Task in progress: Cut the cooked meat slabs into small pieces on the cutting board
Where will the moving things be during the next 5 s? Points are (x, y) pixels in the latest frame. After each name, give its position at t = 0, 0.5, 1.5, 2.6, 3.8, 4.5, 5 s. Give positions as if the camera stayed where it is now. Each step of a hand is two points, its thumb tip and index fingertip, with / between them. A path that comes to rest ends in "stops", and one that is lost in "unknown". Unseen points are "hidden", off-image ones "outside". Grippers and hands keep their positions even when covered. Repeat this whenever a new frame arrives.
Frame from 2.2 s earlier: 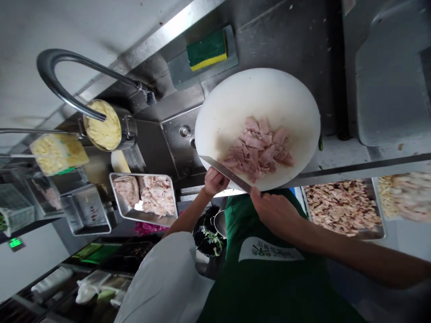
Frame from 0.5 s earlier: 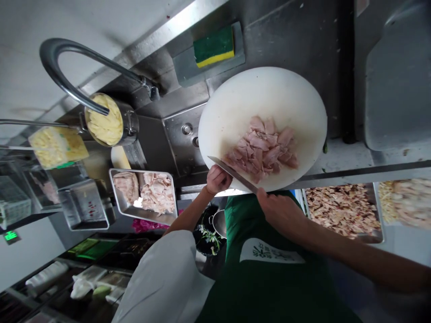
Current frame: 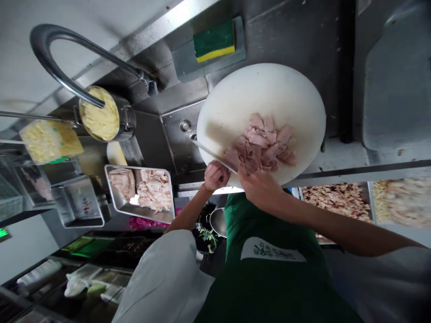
steel cleaver with dark handle: (218, 157) (236, 176) (261, 115) (292, 137) hidden outside outside
large pile of meat slices: (263, 146) (263, 146) (254, 157) (274, 134) (151, 203) stops
thin strip of meat slices: hidden hidden hidden hidden (246, 128) (246, 128) (266, 137)
left hand: (228, 172)/(226, 173) (229, 173)/(223, 178) (238, 183)/(240, 175) (303, 152)/(291, 135) (139, 210)/(137, 205) (243, 200)/(252, 193) (290, 141)/(273, 133)
right hand: (248, 177)/(242, 172) (262, 196)/(255, 193) (278, 145)/(280, 144) (293, 170)/(289, 165) unknown

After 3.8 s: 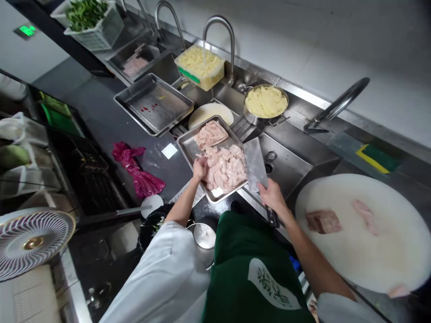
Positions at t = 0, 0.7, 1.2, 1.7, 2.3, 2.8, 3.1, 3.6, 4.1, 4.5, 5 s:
steel cleaver with dark handle: hidden outside outside outside (426, 322) (375, 263) (368, 254) (389, 257) (378, 251) (371, 252) (364, 233)
cooked meat slab: (323, 222) (323, 222) (323, 222) (323, 222) (323, 222) (323, 222) (326, 221) (338, 224) (342, 236) (337, 234) (338, 232)
thin strip of meat slices: (366, 216) (366, 216) (374, 237) (385, 274) (287, 202) hidden hidden hidden hidden hidden hidden
small meat scrap: (399, 291) (399, 291) (399, 291) (404, 295) (295, 208) hidden hidden hidden hidden hidden hidden
left hand: (206, 163)/(207, 157) (368, 267)/(378, 270) (406, 261)/(391, 242) (413, 303)/(415, 301) (314, 213)/(297, 199) unknown

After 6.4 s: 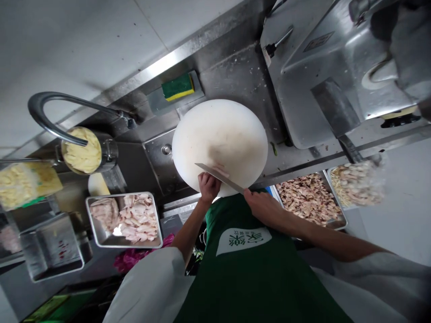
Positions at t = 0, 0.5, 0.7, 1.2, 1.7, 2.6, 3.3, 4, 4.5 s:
steel cleaver with dark handle: (222, 179) (234, 185) (217, 175) (233, 183) (207, 165) (218, 176) (216, 175) (209, 169) (220, 178)
right hand: (255, 201)/(250, 200) (258, 201)/(253, 202) (251, 197)/(246, 197) (254, 198)/(250, 198) (238, 184)/(234, 183) (252, 200)/(247, 199) (253, 198)/(248, 199) (239, 188)/(234, 188) (249, 199)/(244, 199)

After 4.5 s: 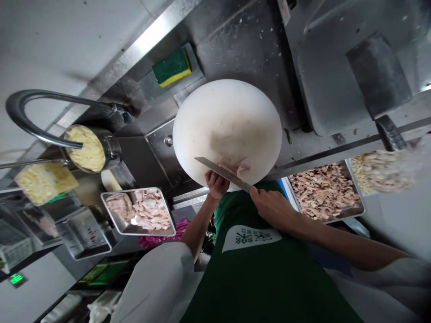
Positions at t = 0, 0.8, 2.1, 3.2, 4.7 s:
steel cleaver with dark handle: (226, 174) (222, 172) (214, 162) (225, 175) (214, 173)
right hand: (260, 197)/(254, 196) (266, 198)/(259, 196) (246, 181)/(241, 179) (262, 199)/(256, 198) (250, 195)/(245, 193)

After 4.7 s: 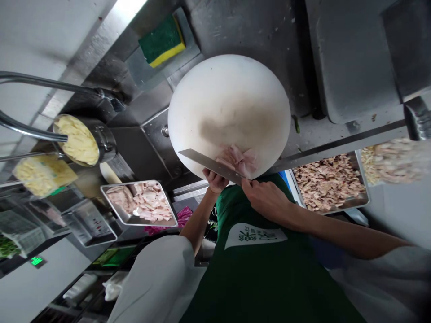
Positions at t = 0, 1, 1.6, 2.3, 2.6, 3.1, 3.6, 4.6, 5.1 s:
steel cleaver with dark handle: (214, 167) (222, 169) (193, 146) (219, 169) (226, 172) (233, 174) (203, 159) (233, 176) (213, 164)
right hand: (253, 191)/(247, 188) (263, 194)/(257, 192) (227, 161)/(223, 160) (263, 193)/(257, 193) (267, 197)/(260, 196) (263, 193)/(257, 193) (238, 172)/(228, 162) (262, 192)/(254, 190) (248, 182)/(241, 178)

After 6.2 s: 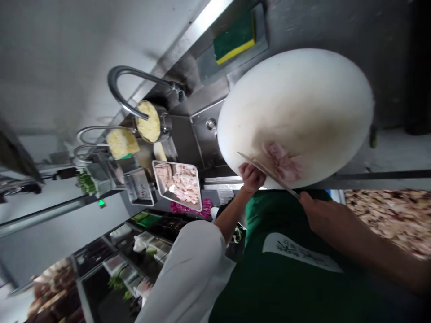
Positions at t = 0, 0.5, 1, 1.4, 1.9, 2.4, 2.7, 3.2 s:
steel cleaver with dark handle: (268, 174) (259, 169) (276, 179) (243, 143) (265, 175) (256, 170) (261, 172) (268, 174)
right hand: (310, 207)/(298, 206) (309, 206)/(299, 204) (315, 210)/(304, 208) (271, 166)/(268, 166) (304, 205)/(293, 202) (303, 205)/(294, 204) (304, 205)/(295, 203) (309, 205)/(297, 201)

